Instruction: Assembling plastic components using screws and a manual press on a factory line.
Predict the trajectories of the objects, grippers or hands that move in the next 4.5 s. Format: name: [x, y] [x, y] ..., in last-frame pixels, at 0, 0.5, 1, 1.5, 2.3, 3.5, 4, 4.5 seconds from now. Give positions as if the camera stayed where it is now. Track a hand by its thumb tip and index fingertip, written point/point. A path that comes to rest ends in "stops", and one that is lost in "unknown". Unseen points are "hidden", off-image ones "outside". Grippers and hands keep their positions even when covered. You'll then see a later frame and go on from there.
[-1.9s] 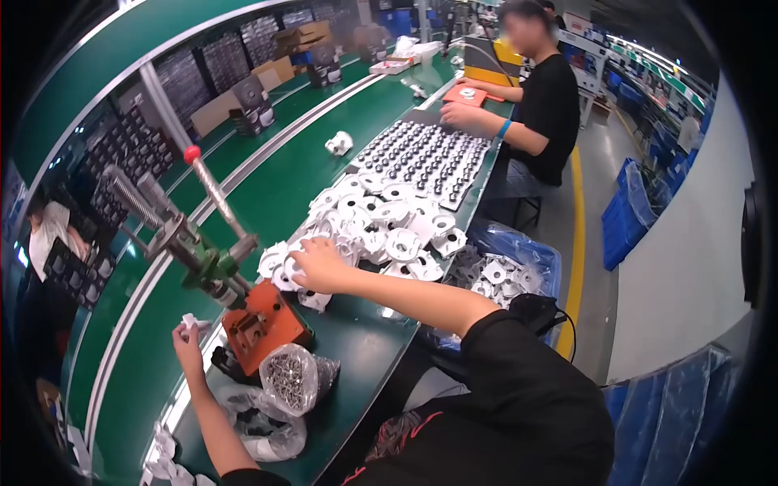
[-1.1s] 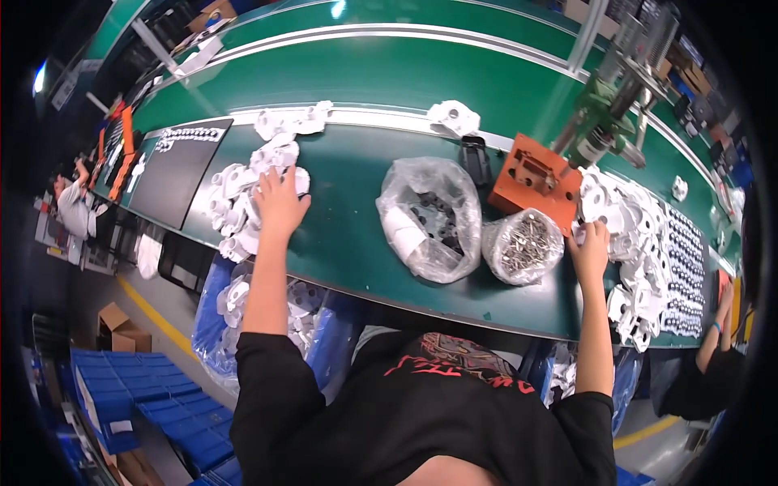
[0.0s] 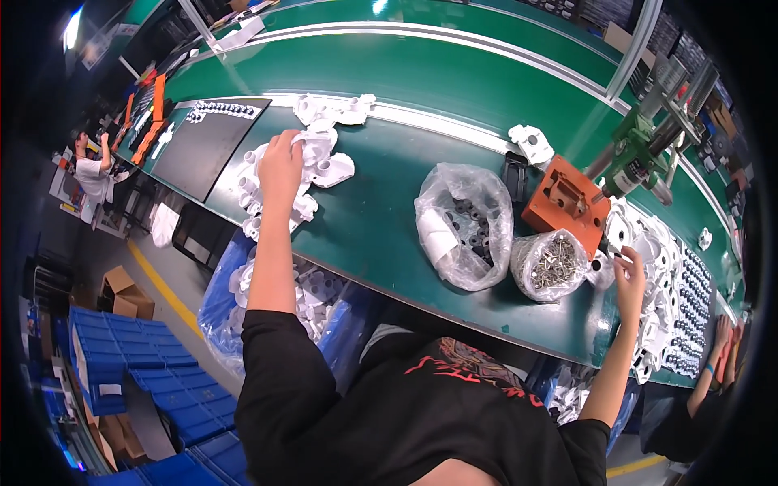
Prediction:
white plastic housing with socket: [315, 146] [325, 146] [369, 151] [407, 138] [497, 197] [521, 201] [574, 185] [581, 200]
white plastic cover with round hole: [602, 270] [598, 275] [618, 289] [617, 285] [505, 230] [532, 229] [570, 191] [576, 204]
left hand: [293, 143]/[294, 133] [304, 133]/[316, 122] [383, 163]/[392, 150] [397, 131]/[403, 124] [489, 194]/[500, 186] [515, 236]/[513, 217] [554, 190]/[558, 183] [562, 204]/[564, 202]
right hand: [615, 265]/[623, 247] [584, 288]/[592, 270] [641, 276]/[625, 258] [640, 284]/[625, 254] [516, 235]/[529, 195] [546, 224]/[552, 213] [553, 257]/[562, 247] [549, 259]/[557, 252]

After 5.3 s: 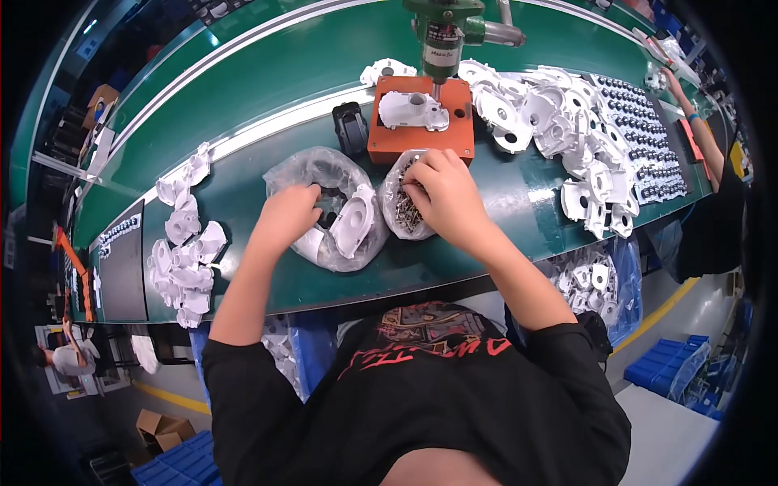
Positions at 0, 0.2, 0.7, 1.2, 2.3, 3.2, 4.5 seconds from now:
metal press lever with red knob: [504, 12] [504, 12] [504, 12] [504, 12] [504, 12] hidden [564, 78]
small black disc: hidden hidden [309, 178] [351, 140] [432, 111] [443, 110] hidden
small metal screw: hidden hidden hidden [411, 170] [436, 101] hidden hidden
left hand: [316, 210]/[311, 204] [312, 217]/[305, 212] [302, 169]/[297, 179] [342, 129]/[344, 131] [415, 101]/[409, 89] [421, 132]/[423, 119] [420, 132]/[424, 124]
right hand: [410, 186]/[413, 179] [407, 186]/[410, 177] [402, 183]/[405, 175] [420, 175]/[420, 167] [445, 101]/[448, 98] [450, 108]/[452, 105] [568, 129]/[574, 117]

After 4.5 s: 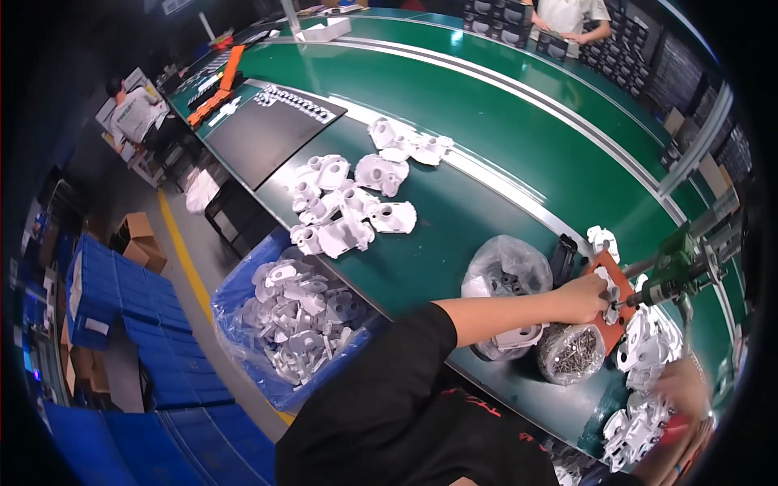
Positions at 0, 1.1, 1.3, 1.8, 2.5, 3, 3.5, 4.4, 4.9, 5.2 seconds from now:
white plastic housing with socket: [607, 293] [623, 247] [599, 221] [664, 261] stops
white plastic cover with round hole: hidden [621, 257] [604, 232] [661, 263] stops
white plastic housing with socket: [393, 217] [393, 217] [393, 217] [392, 221] [573, 341] [578, 353] [596, 334] [609, 292] [602, 290] [602, 291]
white plastic cover with round hole: hidden [624, 350] [624, 350] [630, 369] [593, 367] [583, 375] [592, 358] [605, 299] [599, 296] hidden
metal press lever with red knob: [683, 352] [698, 285] stops
left hand: [589, 305]/[594, 301] [594, 237]/[582, 225] [570, 211]/[559, 184] [403, 206]/[390, 187] [554, 332]/[560, 330] [560, 369]/[567, 370] [561, 365]/[566, 353] [594, 290]/[597, 286] [584, 283]/[593, 275] [504, 299]/[505, 289]
right hand: [655, 379]/[663, 374] [610, 378]/[620, 358] [609, 370]/[620, 349] [628, 380]/[635, 368] [617, 346]/[609, 330] [594, 344]/[588, 331] [616, 348]/[606, 343] [569, 361]/[578, 352] [568, 360]/[572, 354] [574, 358]/[577, 354]

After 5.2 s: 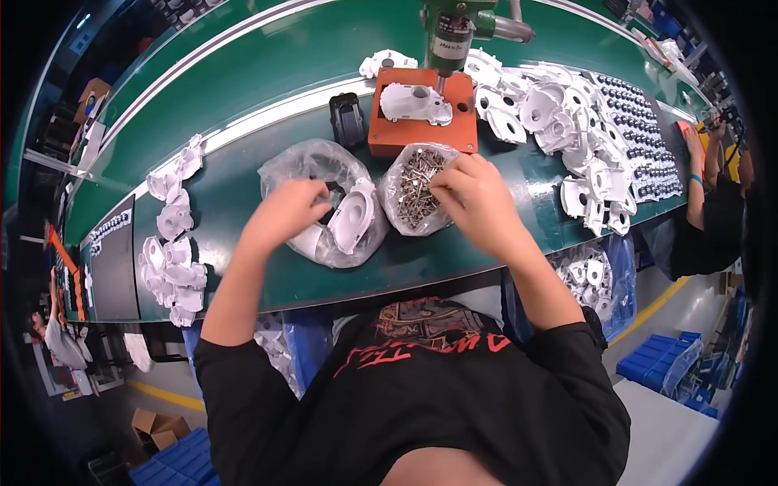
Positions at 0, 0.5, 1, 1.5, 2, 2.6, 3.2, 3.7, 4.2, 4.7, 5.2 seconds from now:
white plastic housing with socket: [416, 103] [416, 103] [416, 103] [416, 103] [424, 101] [417, 97] [419, 91] [401, 93] [435, 84] [331, 29] [346, 24]
metal press lever with red knob: [514, 10] [514, 10] [514, 10] [514, 10] [514, 10] [514, 10] [543, 1] [516, 65] outside outside outside
small black disc: hidden hidden [432, 71] [452, 95] [449, 92] [428, 86] [418, 84] [418, 84] [444, 86] hidden hidden
small metal screw: [429, 186] [446, 174] [465, 168] [494, 170] [437, 96] hidden hidden hidden hidden hidden hidden
left hand: [327, 204]/[324, 193] [318, 209]/[313, 201] [409, 72]/[406, 74] [429, 94]/[432, 86] [408, 113]/[408, 105] [415, 121]/[421, 114] [413, 123]/[420, 115] [406, 128]/[417, 118] [422, 101]/[416, 79] [330, 60]/[312, 59] [384, 65]/[365, 61]
right hand: [441, 189]/[440, 183] [459, 168]/[455, 166] [487, 177]/[472, 170] [505, 165]/[502, 157] [442, 97]/[445, 91] [453, 109]/[443, 99] outside [478, 210]/[504, 195] outside [512, 143]/[516, 118] [519, 140]/[527, 135]

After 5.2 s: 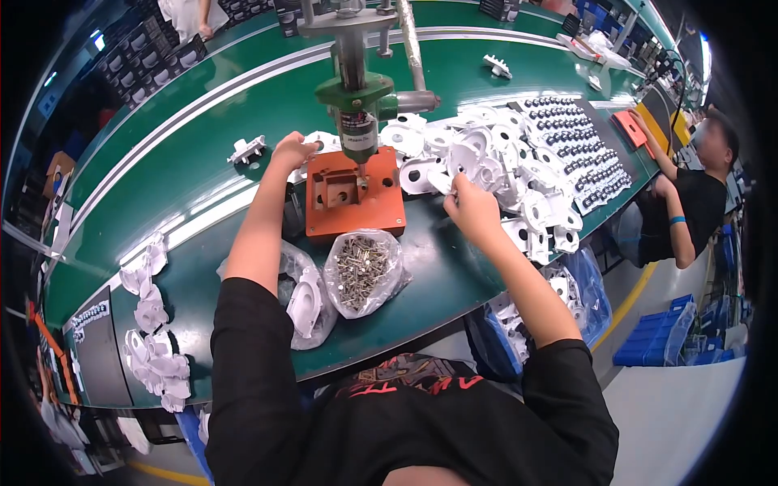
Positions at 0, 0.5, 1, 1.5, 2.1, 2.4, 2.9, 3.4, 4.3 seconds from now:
white plastic assembly: [319, 146] [267, 154] [306, 268] [195, 187] [192, 204] [192, 204] [192, 204] [192, 204] [243, 141]
white plastic housing with socket: [151, 312] [151, 312] [151, 312] [151, 312] [150, 306] [142, 295] [294, 320] [293, 313] [346, 249]
white plastic cover with round hole: [445, 182] [460, 182] [380, 225] [417, 230] [437, 235] [410, 251] [323, 291] [333, 282] [385, 235]
black plastic holder: [293, 213] [293, 213] [293, 213] [293, 213] [293, 213] [293, 213] [293, 213] [293, 213] [286, 172]
left hand: [315, 145]/[298, 143] [254, 172]/[254, 161] [307, 279]/[304, 267] [218, 187]/[212, 174] [145, 307]/[136, 304] [140, 296]/[138, 291] [286, 288]/[303, 270] [287, 279]/[303, 259] [277, 150]/[269, 144]
right hand: [449, 196]/[456, 189] [474, 186]/[472, 188] [402, 205]/[372, 191] [444, 215]/[421, 203] [453, 230]/[437, 216] [424, 245]/[406, 232] [343, 286]/[323, 263] [352, 279]/[332, 263] [407, 236]/[384, 226]

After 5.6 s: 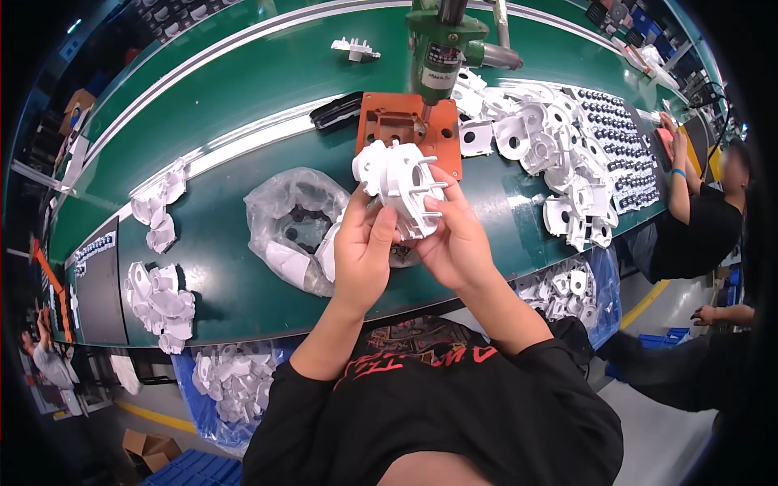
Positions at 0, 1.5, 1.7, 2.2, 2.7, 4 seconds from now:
white plastic housing with socket: [376, 173] [412, 125] [414, 127] [402, 132] stops
white plastic cover with round hole: [410, 190] [415, 132] [415, 134] [402, 140] hidden hidden
left hand: [384, 209]/[374, 171] [397, 137]/[398, 122] [399, 135]/[401, 125] [376, 148]/[378, 138] [289, 233]/[283, 229] [406, 97]/[407, 98]
right hand: [432, 196]/[421, 161] [399, 230]/[400, 209] [401, 229]/[401, 207] [402, 227]/[400, 210] [404, 223]/[406, 215] [395, 220]/[399, 215]

